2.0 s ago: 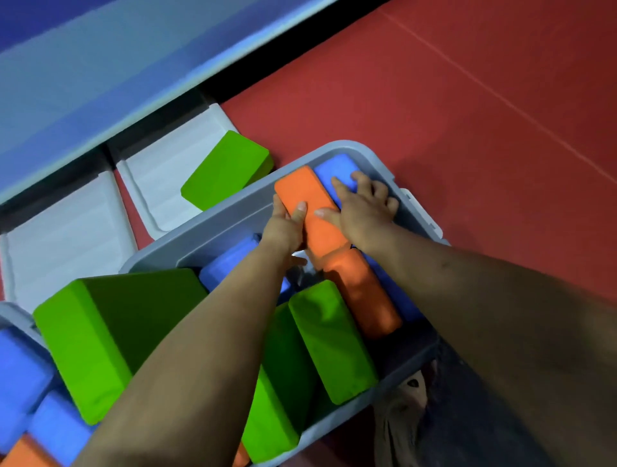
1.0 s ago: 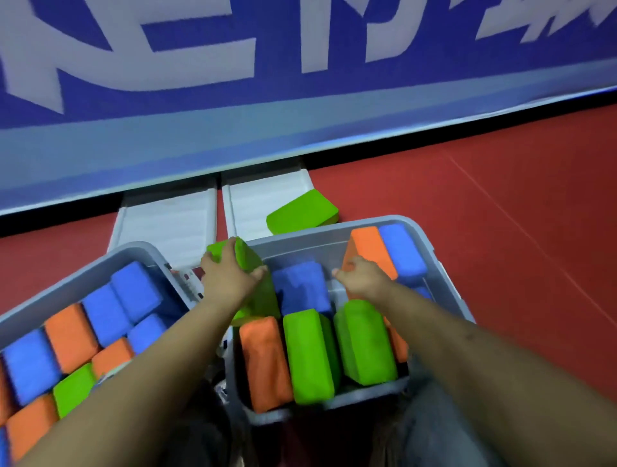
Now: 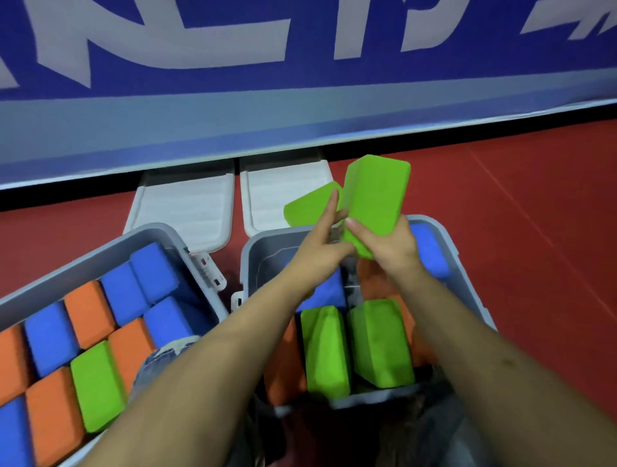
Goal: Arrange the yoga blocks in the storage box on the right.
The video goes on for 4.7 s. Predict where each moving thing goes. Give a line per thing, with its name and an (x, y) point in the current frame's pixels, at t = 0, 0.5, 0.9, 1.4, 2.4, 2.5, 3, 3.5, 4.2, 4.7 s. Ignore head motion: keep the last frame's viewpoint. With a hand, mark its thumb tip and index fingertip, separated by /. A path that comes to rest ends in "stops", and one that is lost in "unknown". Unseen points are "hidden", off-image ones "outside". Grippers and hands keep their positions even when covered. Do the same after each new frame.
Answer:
green yoga block: (375, 200) (374, 201) (375, 202) (369, 205) (370, 201) (373, 199) (387, 183) (403, 185) (410, 185) (410, 180)
blue yoga block: (326, 292) (324, 282) (321, 285) (319, 286) (321, 277) (320, 266) (314, 259) (331, 263) (352, 260) (350, 263)
left hand: (353, 247)/(338, 193) (321, 273)/(307, 263) (325, 287)/(309, 256) (325, 290)/(306, 259) (325, 288)/(303, 262) (328, 270)/(301, 250) (316, 229)/(283, 247) (346, 247)/(306, 256) (361, 257)/(333, 249) (356, 264)/(330, 255)
right hand: (340, 217)/(368, 212) (374, 232)/(401, 210) (375, 236)/(396, 212) (367, 243)/(388, 215) (364, 239)/(387, 210) (366, 235)/(391, 206) (386, 211)/(416, 187) (401, 213)/(428, 192) (407, 202)/(430, 191) (406, 193)/(430, 186)

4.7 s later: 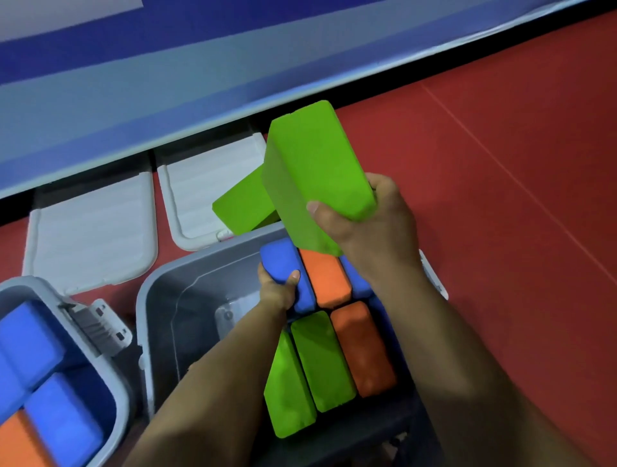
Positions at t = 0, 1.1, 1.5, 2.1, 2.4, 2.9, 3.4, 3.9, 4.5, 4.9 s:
green yoga block: (316, 175) (207, 277) (229, 299) (242, 290) (236, 284) (251, 282) (257, 287) stops
green yoga block: (244, 203) (244, 203) (244, 203) (244, 203) (244, 203) (244, 203) (244, 203) (244, 203) (256, 199) (252, 186)
left hand: (296, 273)/(265, 265) (164, 276)/(191, 288) (202, 303)/(215, 299) (220, 277)/(227, 284) (228, 288)/(231, 284) (247, 285)/(249, 279) (254, 290)/(252, 285) (180, 186)/(190, 204) (211, 199)/(214, 217) (240, 194)/(215, 186)
right hand: (308, 202)/(347, 178) (177, 315)/(233, 275) (214, 336)/(249, 305) (221, 316)/(238, 249) (223, 308)/(229, 263) (242, 301)/(250, 262) (236, 307)/(256, 264) (249, 203)/(251, 204) (268, 234)/(259, 209) (259, 219)/(258, 196)

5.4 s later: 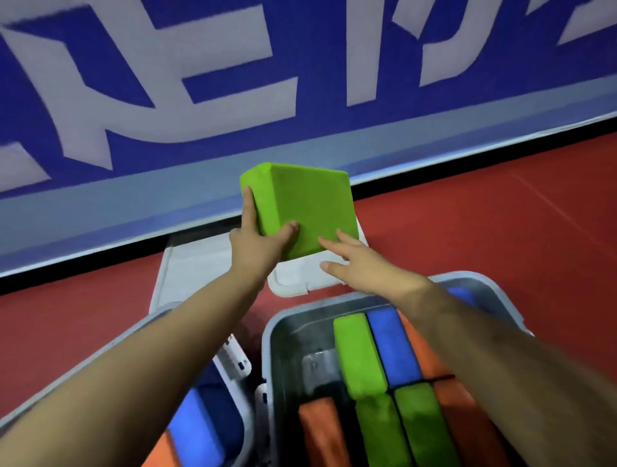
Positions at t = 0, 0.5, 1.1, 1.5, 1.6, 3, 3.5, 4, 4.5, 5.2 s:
green yoga block: (299, 209) (271, 391) (291, 372) (304, 357) (307, 353) (318, 349) (319, 355) stops
orange yoga block: (324, 433) (324, 433) (324, 433) (324, 433) (324, 433) (324, 433) (324, 433) (326, 458) (334, 460) (335, 462)
left hand: (298, 220)/(246, 185) (278, 422)/(206, 361) (308, 394)/(248, 351) (332, 378)/(273, 334) (338, 375)/(286, 329) (339, 366)/(310, 332) (362, 435)/(291, 391) outside/(291, 414) outside/(304, 418) outside/(323, 421)
right hand: (320, 263)/(315, 236) outside/(350, 415) (351, 415)/(367, 364) (369, 392)/(381, 348) (363, 386)/(376, 339) (377, 411)/(378, 360) (406, 446)/(402, 385) (407, 437)/(399, 378) (408, 447)/(402, 388) outside/(400, 462)

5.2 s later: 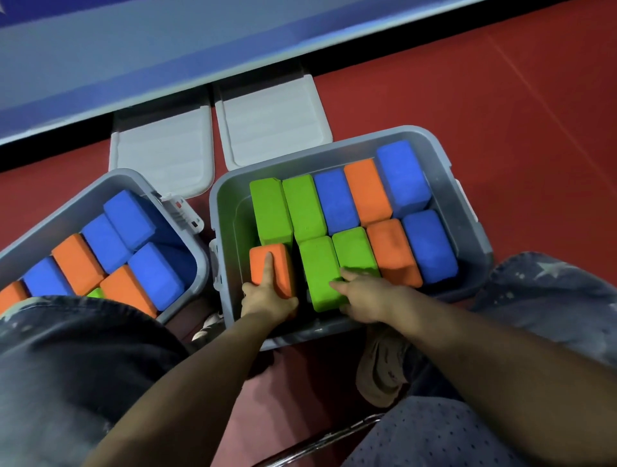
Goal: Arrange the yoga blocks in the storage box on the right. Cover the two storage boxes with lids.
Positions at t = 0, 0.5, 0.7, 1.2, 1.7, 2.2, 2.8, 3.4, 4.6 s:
orange yoga block: (273, 274) (283, 271) (291, 277) (288, 291) stops
white plastic lid: (272, 118) (272, 118) (272, 118) (272, 118) (272, 118) (272, 118) (272, 118) (269, 130) (334, 149)
left hand: (298, 298)/(266, 252) (314, 294)/(279, 251) (309, 294)/(286, 255) (305, 301)/(284, 265) (287, 285)/(277, 253) (288, 262)/(275, 248) (232, 140)/(235, 144) (246, 179)/(251, 174) (323, 201)/(299, 177)
right hand: (339, 305)/(328, 276) (326, 289)/(324, 263) (364, 269)/(365, 238) (381, 229)/(390, 188) (365, 235)/(378, 194) (369, 206)/(392, 188) (276, 116)/(278, 106) (295, 141)/(301, 131) (349, 186)/(354, 153)

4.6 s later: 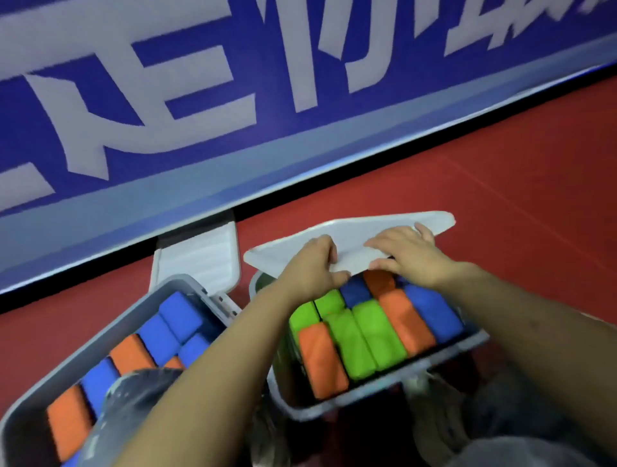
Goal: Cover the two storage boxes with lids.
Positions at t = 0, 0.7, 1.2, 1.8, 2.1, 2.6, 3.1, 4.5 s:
white plastic lid: (349, 241) (377, 279) (360, 265) (356, 260) (364, 299) (362, 303) (357, 306) (357, 306)
left hand: (349, 274)/(333, 259) (463, 355)/(448, 340) (324, 345)/(329, 316) (312, 335)/(319, 313) (352, 397)/(351, 369) (378, 399)/(374, 366) (384, 378)/(380, 346) (312, 336)/(313, 333)
right hand: (364, 262)/(362, 242) (440, 329)/(446, 314) (444, 313)/(457, 284) (453, 295)/(447, 268) (473, 299)/(479, 279) (464, 299)/(473, 279) (457, 296)/(481, 272) (354, 321)/(346, 293)

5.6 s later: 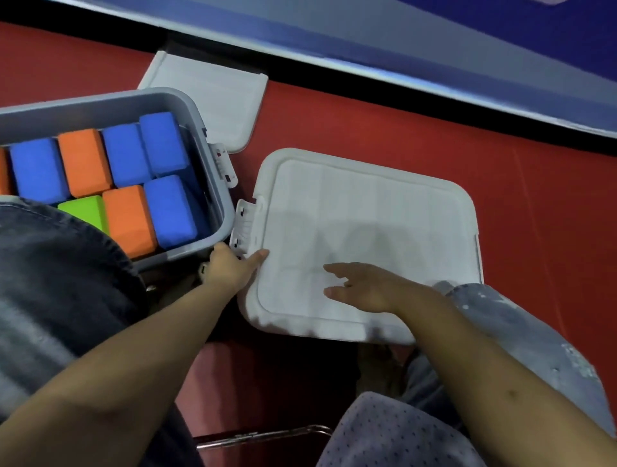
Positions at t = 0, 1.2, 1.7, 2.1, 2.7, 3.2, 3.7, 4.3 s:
white plastic lid: (362, 246) (457, 268) (470, 257) stops
gray storage box: (352, 265) (418, 281) (382, 277) (358, 275) stops
gray storage box: (101, 183) (101, 183) (82, 178) (112, 181) (157, 185) (213, 210) (234, 240) (234, 240)
left hand: (270, 247)/(238, 256) (361, 237)/(349, 247) (241, 240)/(233, 221) unknown
right hand: (322, 288)/(321, 263) (376, 271)/(384, 245) (344, 267)/(353, 234) (301, 264)/(311, 229) (328, 267)/(337, 233) (341, 278)/(327, 250) (332, 268)/(322, 243) (345, 277)/(346, 241)

